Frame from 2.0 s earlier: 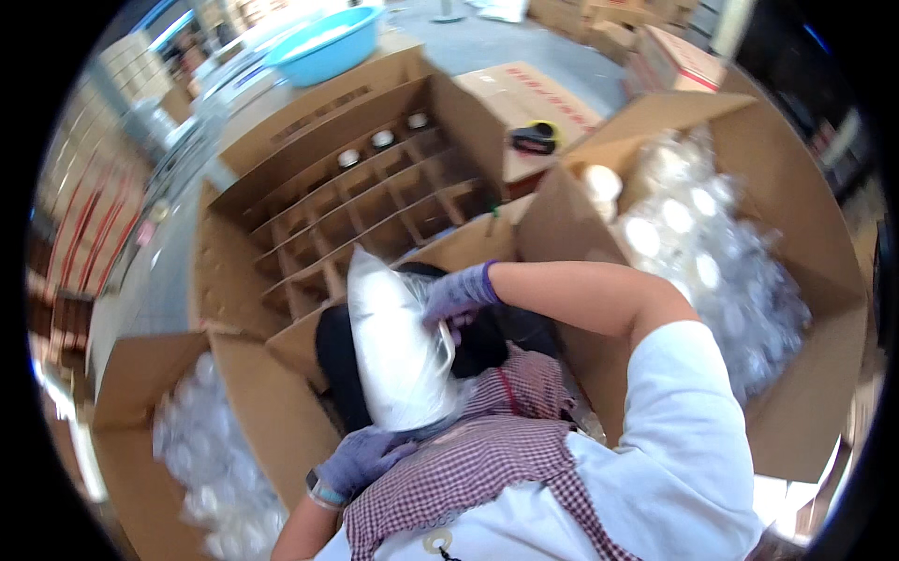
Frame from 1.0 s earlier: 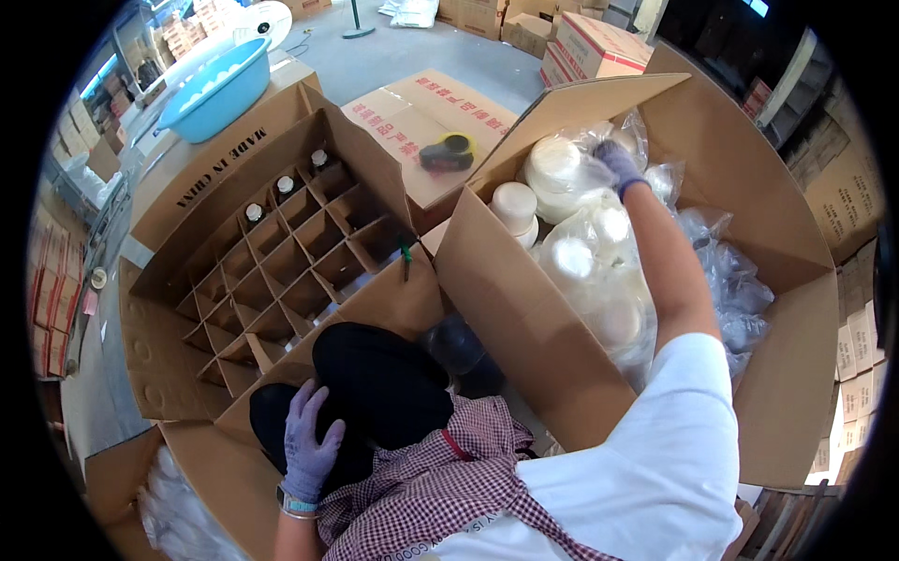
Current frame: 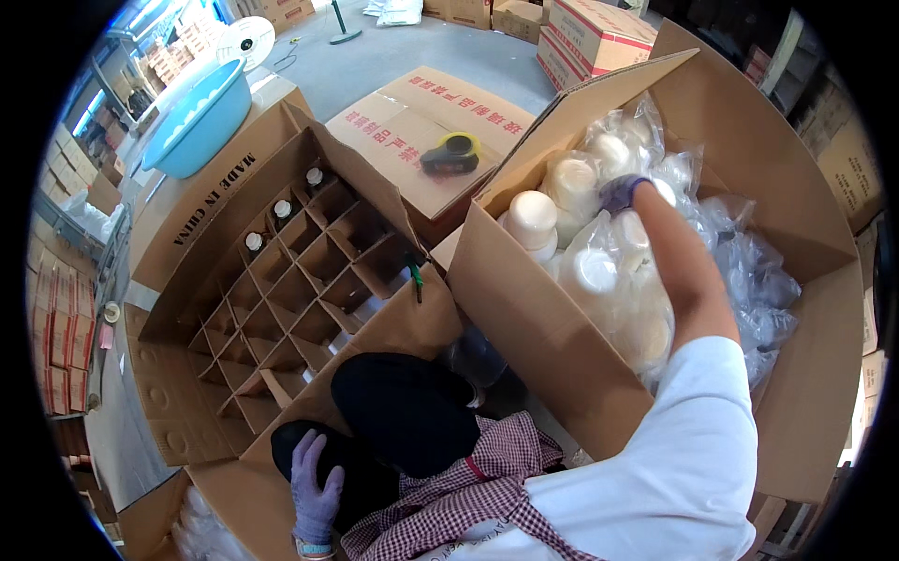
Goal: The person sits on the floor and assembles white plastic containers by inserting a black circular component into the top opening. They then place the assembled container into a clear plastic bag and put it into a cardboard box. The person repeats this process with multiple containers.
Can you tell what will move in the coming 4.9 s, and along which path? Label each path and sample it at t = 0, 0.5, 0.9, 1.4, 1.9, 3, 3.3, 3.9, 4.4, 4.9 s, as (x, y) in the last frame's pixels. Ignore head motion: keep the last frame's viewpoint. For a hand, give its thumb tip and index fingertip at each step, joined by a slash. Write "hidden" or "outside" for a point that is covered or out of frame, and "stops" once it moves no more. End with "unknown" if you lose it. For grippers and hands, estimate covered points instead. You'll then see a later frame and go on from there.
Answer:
white flask in a clear plastic bag: (575, 194) (552, 205) stops
white plastic flask shell with handle: (535, 243) (536, 239) (484, 391) (488, 393) (297, 465) (293, 497) (281, 485) (317, 285) (310, 351) (332, 322)
white cup-shaped flask lid: (532, 216) (527, 204) (587, 289) (531, 300) (322, 294) (317, 301) stops
silver glass flask liner with white stopper: (254, 243) (254, 243) (254, 243) (254, 243) (254, 243) (254, 243) (254, 243) (254, 243) (254, 241) (206, 452)
left hand: (340, 470)/(321, 440) (357, 470)/(337, 437) (347, 406)/(365, 363) (482, 406)/(459, 345) (262, 518)/(282, 467) (242, 536)/(240, 484) (218, 484)/(232, 445) (263, 352)/(228, 335) (264, 242)/(248, 239) (242, 450)/(175, 406)
right hand: (602, 215)/(600, 200) (512, 219)/(529, 172) (602, 282)/(600, 161) (566, 300)/(550, 269) (326, 305)/(323, 257) (351, 465)/(323, 406) (356, 459)/(307, 451) (409, 300)/(426, 256) (385, 306)/(388, 280) (433, 265)/(397, 252)

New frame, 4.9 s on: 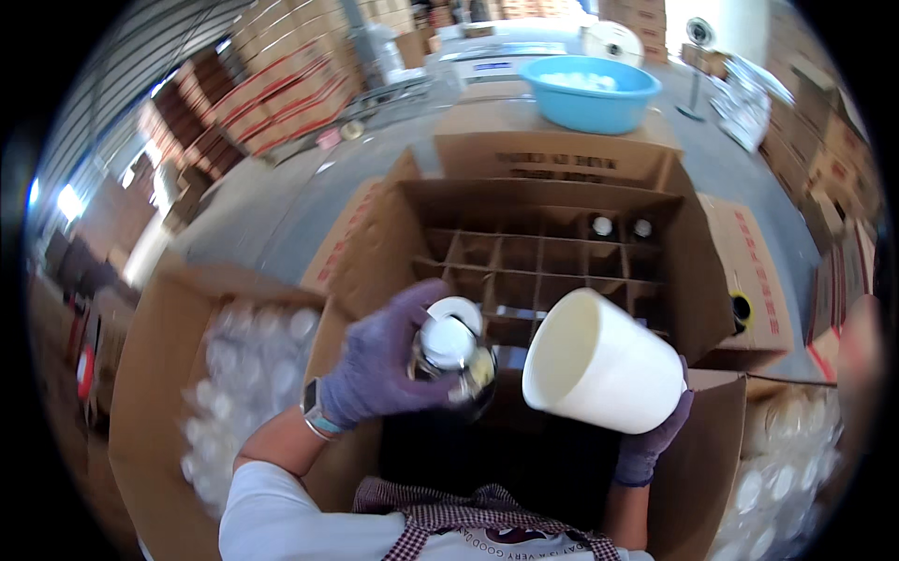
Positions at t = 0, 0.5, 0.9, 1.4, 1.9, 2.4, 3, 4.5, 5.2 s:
white plastic flask shell with handle: (607, 365) (495, 460) (435, 445) (401, 484) (422, 421) (366, 365) (396, 419) (475, 462) (475, 462)
white cup-shaped flask lid: (584, 326) (584, 326) (584, 326) (584, 326) (584, 326) (535, 318) (471, 469) (470, 499) (470, 499)
white flask base with black center: (457, 313) (457, 313) (457, 313) (457, 313) (457, 313) (457, 313) (457, 313) (448, 372) (431, 382)
silver glass flask liner with white stopper: (452, 362) (406, 490) (418, 498) (442, 513) (486, 429) (404, 333) hidden hidden hidden
left hand: (457, 379)/(440, 288) (401, 501)/(397, 462) (405, 438)/(414, 404) (432, 491)/(427, 435) (346, 426)/(392, 407) (326, 407)/(336, 379) (344, 435)/(340, 394) (472, 426)/(442, 362) (459, 446)/(432, 367)
right hand: (689, 395)/(675, 361) (559, 413)/(551, 403) (498, 471)/(525, 423) (403, 533)/(427, 486) (438, 447)/(477, 387) (542, 351)/(555, 294) (502, 413)/(478, 446) (450, 371)/(452, 336) (437, 384)/(441, 356)

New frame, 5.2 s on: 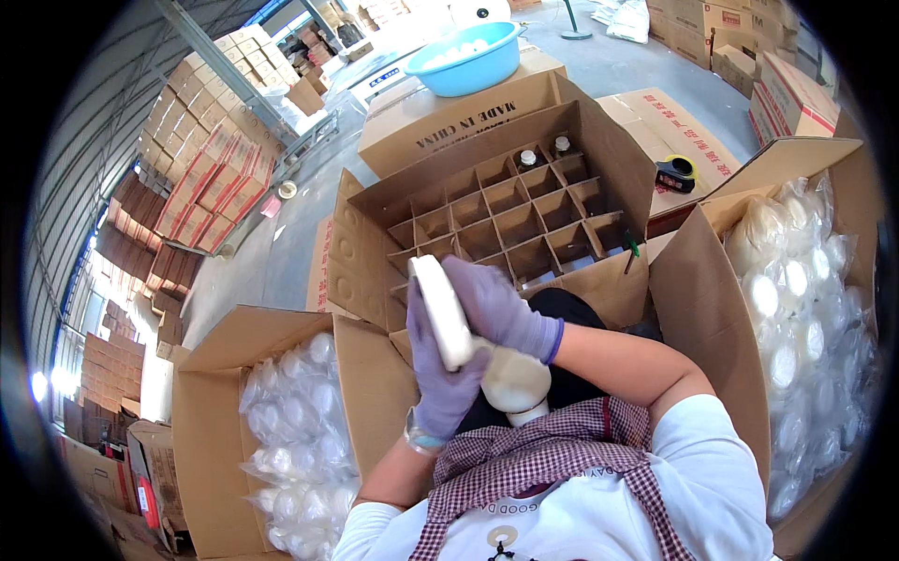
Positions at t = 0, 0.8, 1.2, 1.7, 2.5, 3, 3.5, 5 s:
white plastic flask shell with handle: (514, 379) (507, 361) (502, 364) (498, 359) (539, 385) (549, 377) (539, 381) (550, 405)
white flask base with black center: (441, 311) (493, 310) (486, 313) (486, 314) (539, 342) (553, 346) (541, 351) (564, 392)
small green-handled tool: (632, 254) (632, 254) (632, 254) (632, 254) (632, 254) (632, 254) (614, 213) (614, 393)
left hand: (485, 348)/(436, 299) (471, 324)/(482, 306) (462, 339)/(485, 327) (431, 334)/(421, 335) (527, 408)/(503, 363) (527, 411)/(506, 363) (500, 395)/(515, 351) (505, 421)/(521, 369)
right hand: (447, 312)/(440, 290) (513, 301)/(499, 285) (514, 323)/(502, 320) (507, 339)/(486, 331) (527, 383)/(497, 315) (543, 296)/(542, 283) (621, 232)/(622, 214) (607, 385)/(587, 381)

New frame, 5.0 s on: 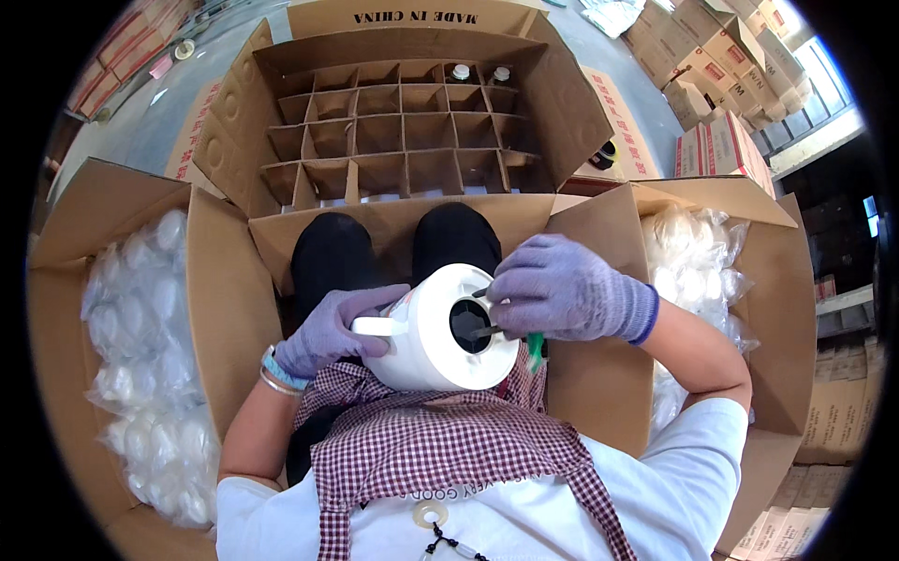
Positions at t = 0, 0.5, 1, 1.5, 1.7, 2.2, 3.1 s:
white plastic flask shell with handle: (428, 337) (421, 335) (388, 267) (370, 320) (402, 318) (411, 304) (411, 304)
white cup-shaped flask lid: hidden hidden hidden (353, 240) (390, 235) (394, 226) (394, 226)
white flask base with black center: (471, 325) (462, 327) (460, 257) hidden hidden hidden hidden
small green-handled tool: (528, 337) (492, 360) (533, 147) (536, 186) (537, 202) stops
left hand: (391, 351)/(408, 289) (392, 336)/(416, 289) (361, 267)/(346, 273) (411, 348)/(405, 336) (408, 329)/(415, 298) (121, 264)/(116, 277) (123, 379)/(130, 395)
right hand: (522, 327)/(505, 317) (498, 345)/(489, 336) (531, 157)/(534, 158) (508, 190)/(517, 181) (557, 243)/(551, 215) (550, 240)/(534, 221) (535, 275)/(519, 254)

